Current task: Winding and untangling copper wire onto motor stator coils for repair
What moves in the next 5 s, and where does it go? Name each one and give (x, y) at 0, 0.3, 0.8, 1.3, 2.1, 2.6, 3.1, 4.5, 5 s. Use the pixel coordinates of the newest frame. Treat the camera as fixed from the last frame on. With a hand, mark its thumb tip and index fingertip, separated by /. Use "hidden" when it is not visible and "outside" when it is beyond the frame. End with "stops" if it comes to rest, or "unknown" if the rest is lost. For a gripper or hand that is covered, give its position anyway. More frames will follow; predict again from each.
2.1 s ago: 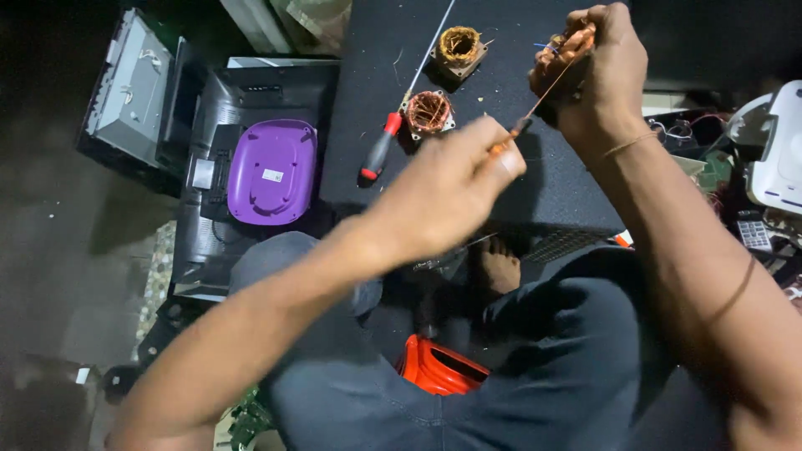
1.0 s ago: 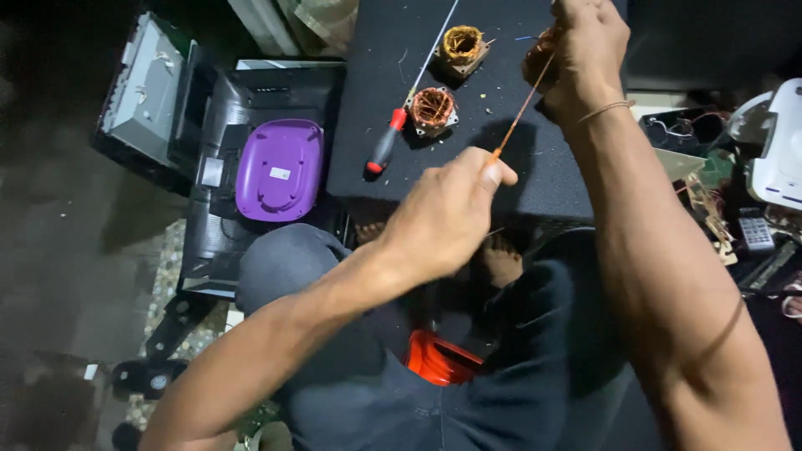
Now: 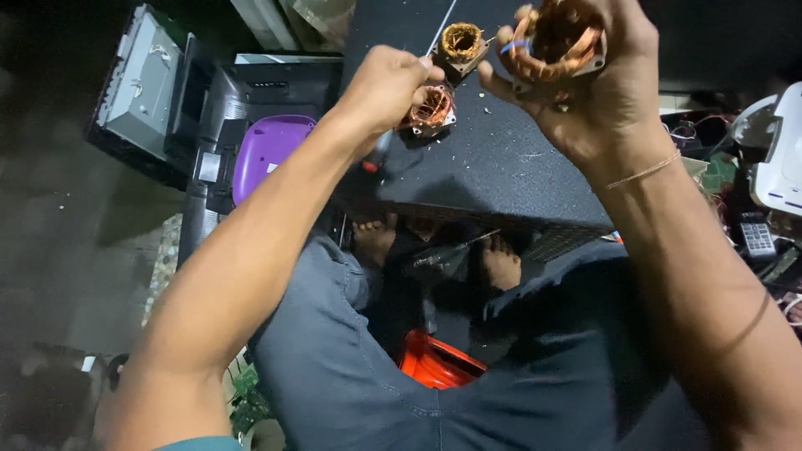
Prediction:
large copper-wound motor stator: (555, 45) (499, 91) (458, 92) (545, 104) (511, 129) (508, 121) stops
bundle of loose copper wire: (429, 73) (436, 51) (398, 80) (385, 85) (363, 115) (347, 107) (379, 88) (446, 68) (447, 68)
left hand: (426, 58)/(443, 81) (426, 38)/(435, 65) (400, 74)/(403, 96) (392, 93)/(386, 108) (373, 127)/(363, 133) (363, 118)/(348, 124) (389, 97)/(382, 108) (440, 58)/(433, 66) (444, 64)/(432, 65)
right hand: outside/(538, 1) (513, 29)/(501, 37) (513, 34)/(505, 34) (548, 70)/(559, 64) (492, 148)/(517, 104) (495, 108)/(503, 88) (412, 94)/(413, 101) (461, 70)/(468, 75) (467, 72)/(460, 77)

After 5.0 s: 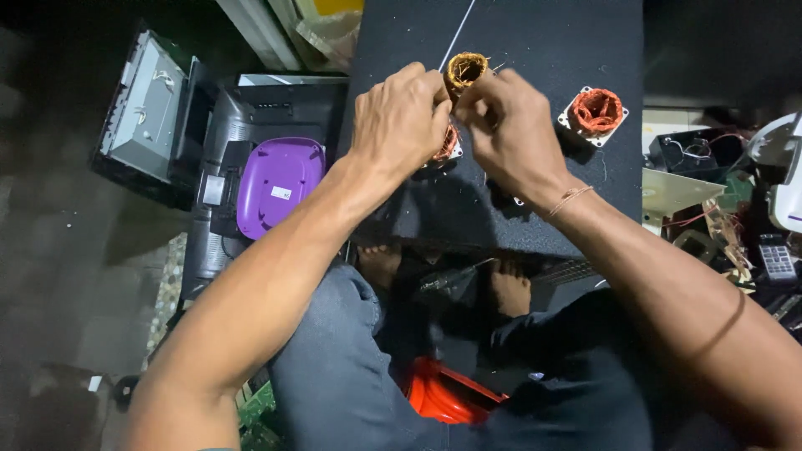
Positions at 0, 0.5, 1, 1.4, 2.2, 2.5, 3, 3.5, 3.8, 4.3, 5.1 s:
bundle of loose copper wire: (451, 106) (473, 107) (463, 105) (471, 107) (461, 102) (457, 101) (466, 103) (476, 99) (463, 98) (469, 100) (468, 104)
left hand: (448, 102)/(436, 102) (471, 106)/(454, 113) (456, 98)/(445, 100) (463, 103)/(452, 107) (456, 100)/(445, 101) (454, 101)/(443, 105) (459, 93)/(447, 101) (473, 106)/(463, 112) (462, 98)/(449, 95) (462, 99)/(455, 112) (464, 99)/(451, 106)
right hand: (472, 110)/(464, 116) (486, 104)/(478, 109) (489, 114)/(474, 113) (485, 112)/(473, 110) (487, 114)/(473, 108) (484, 118)/(467, 112) (489, 110)/(477, 112) (499, 109)/(479, 105) (482, 108)/(473, 113) (493, 95)/(479, 97) (484, 102)/(477, 104)

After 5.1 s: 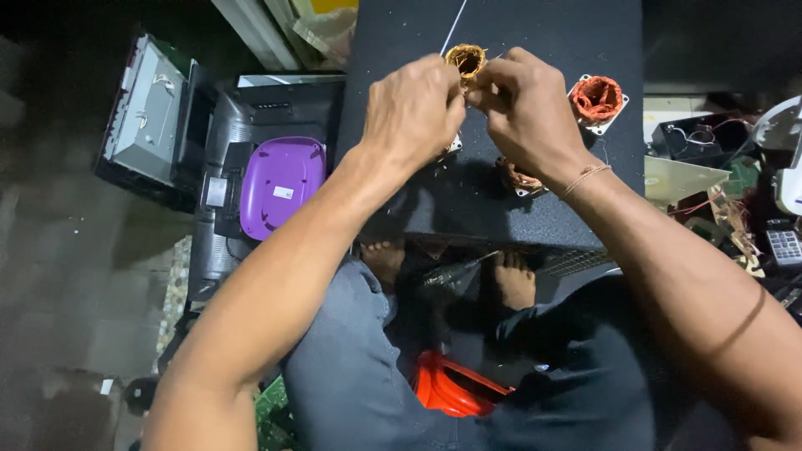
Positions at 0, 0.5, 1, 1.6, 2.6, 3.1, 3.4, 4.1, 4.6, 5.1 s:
bundle of loose copper wire: (465, 94) (458, 86) (457, 92) (462, 95) (467, 98) (455, 94) (453, 94) (460, 103) (454, 100) (448, 85)
left hand: (461, 90)/(448, 97) (454, 76)/(450, 82) (452, 84)/(448, 90) (460, 97)/(458, 108) (469, 100)/(466, 112) (460, 91)/(453, 103) (460, 93)/(453, 102) (459, 105)/(455, 116) (451, 96)/(449, 104) (454, 77)/(447, 86)
right hand: (481, 92)/(474, 94) (479, 85)/(487, 87) (466, 95)/(477, 96) (484, 84)/(490, 94) (485, 90)/(489, 98) (469, 101)/(477, 108) (468, 104)/(477, 109) (483, 100)/(479, 103) (465, 112)/(471, 121) (478, 99)/(482, 100)

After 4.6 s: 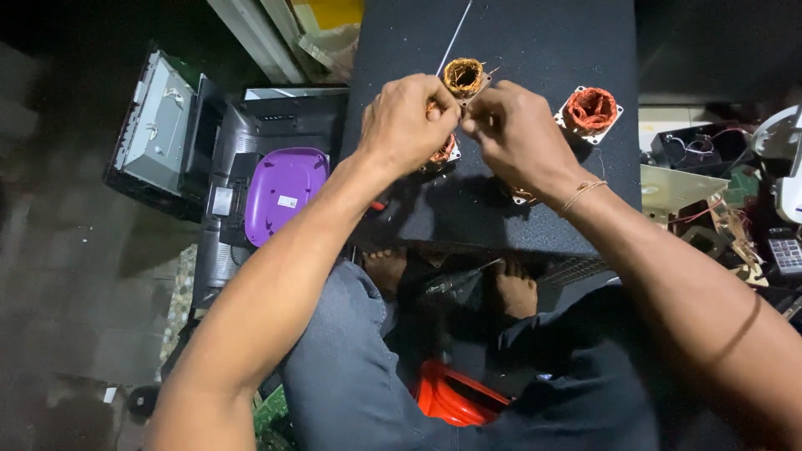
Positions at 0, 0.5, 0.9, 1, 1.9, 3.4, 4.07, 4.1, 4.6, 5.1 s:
large copper-wound motor stator: (521, 192) (521, 192) (521, 192) (521, 192) (534, 175) (517, 138) (598, 90) (597, 91) (541, 107) (540, 111)
bundle of loose copper wire: (454, 113) (443, 99) (430, 105) (427, 107) (399, 121) stops
left hand: (450, 109)/(448, 116) (453, 91)/(446, 100) (435, 119)/(456, 84) (444, 119)/(466, 66) (493, 178)/(505, 149) (394, 69)/(411, 72) (387, 153)/(392, 142) (378, 151)/(382, 132) (417, 100)/(412, 44) (496, 136)/(487, 95)
right hand: (464, 125)/(470, 133) (476, 112)/(481, 113) (520, 77)/(525, 89) (542, 59)/(532, 80) (529, 178)/(530, 165) (527, 139)/(478, 88) (556, 70)/(544, 70) (552, 72)/(539, 69) (509, 88)/(499, 83) (518, 73)/(517, 92)

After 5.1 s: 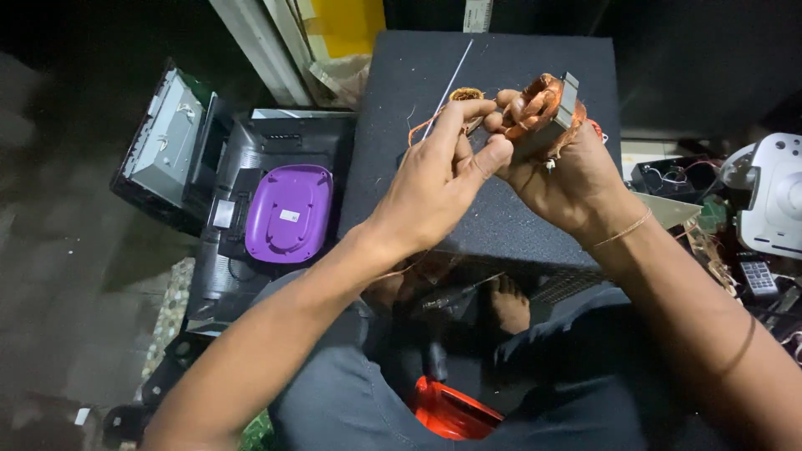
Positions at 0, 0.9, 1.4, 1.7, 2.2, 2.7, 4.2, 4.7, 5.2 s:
large copper-wound motor stator: (548, 118) (527, 100) (519, 111) (532, 107) (532, 110) (546, 95) (509, 91) (508, 84) (501, 70)
long copper wire strand: (482, 138) (480, 151) (517, 188) (521, 176) (538, 206) (481, 137) (478, 165) (459, 129) (453, 105)
left hand: (503, 147)/(492, 114) (469, 142)/(479, 154) (508, 186)/(509, 205) (514, 191)/(507, 216) (572, 243)/(618, 303) (499, 149)/(502, 98) (485, 120)/(465, 94) (478, 106)/(478, 81) (477, 107)/(455, 69)
right hand: (518, 97)/(518, 113) (556, 62)/(502, 88) (549, 66)/(501, 92) (560, 66)/(519, 92) (560, 70)/(521, 86) (583, 55)/(546, 72) (549, 48)/(487, 66) (568, 35)/(500, 52) (481, 99)/(496, 85)

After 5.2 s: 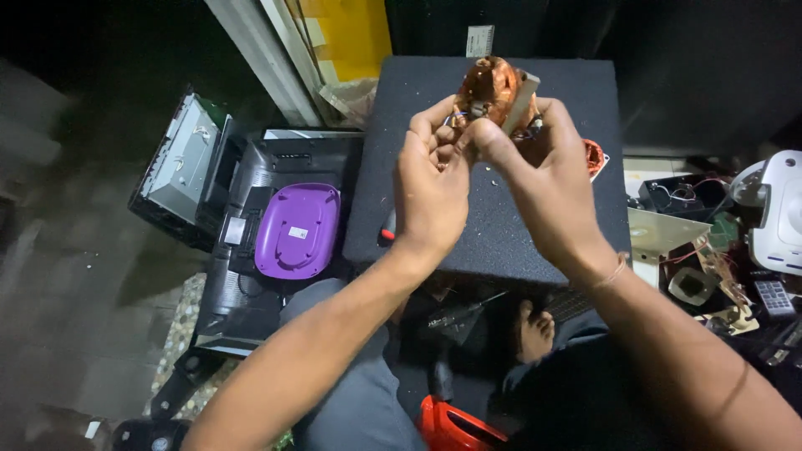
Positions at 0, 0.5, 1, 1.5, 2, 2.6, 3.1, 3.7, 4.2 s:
large copper-wound motor stator: (501, 100) (553, 80) (553, 83) (544, 106) (543, 125) (553, 143) (550, 157) (557, 213) (539, 256)
long copper wire strand: (456, 132) (497, 123) (442, 134) (477, 128) (474, 139) (480, 153) (487, 157) (482, 193) (494, 224)
left hand: (479, 134)/(457, 99) (458, 118)/(477, 79) (414, 107)/(456, 110) (429, 109)/(467, 117) (448, 117)/(482, 142) (454, 140)/(478, 176) (461, 138)/(484, 157) (504, 195)/(519, 159) (498, 232)/(507, 222)
right hand: (481, 128)/(496, 115) (584, 76)/(543, 68) (600, 66)/(559, 64) (582, 78)/(533, 87) (579, 91)/(520, 120) (576, 97)/(532, 165) (565, 111)/(528, 180) (550, 159)/(501, 231) (546, 278)/(524, 206)

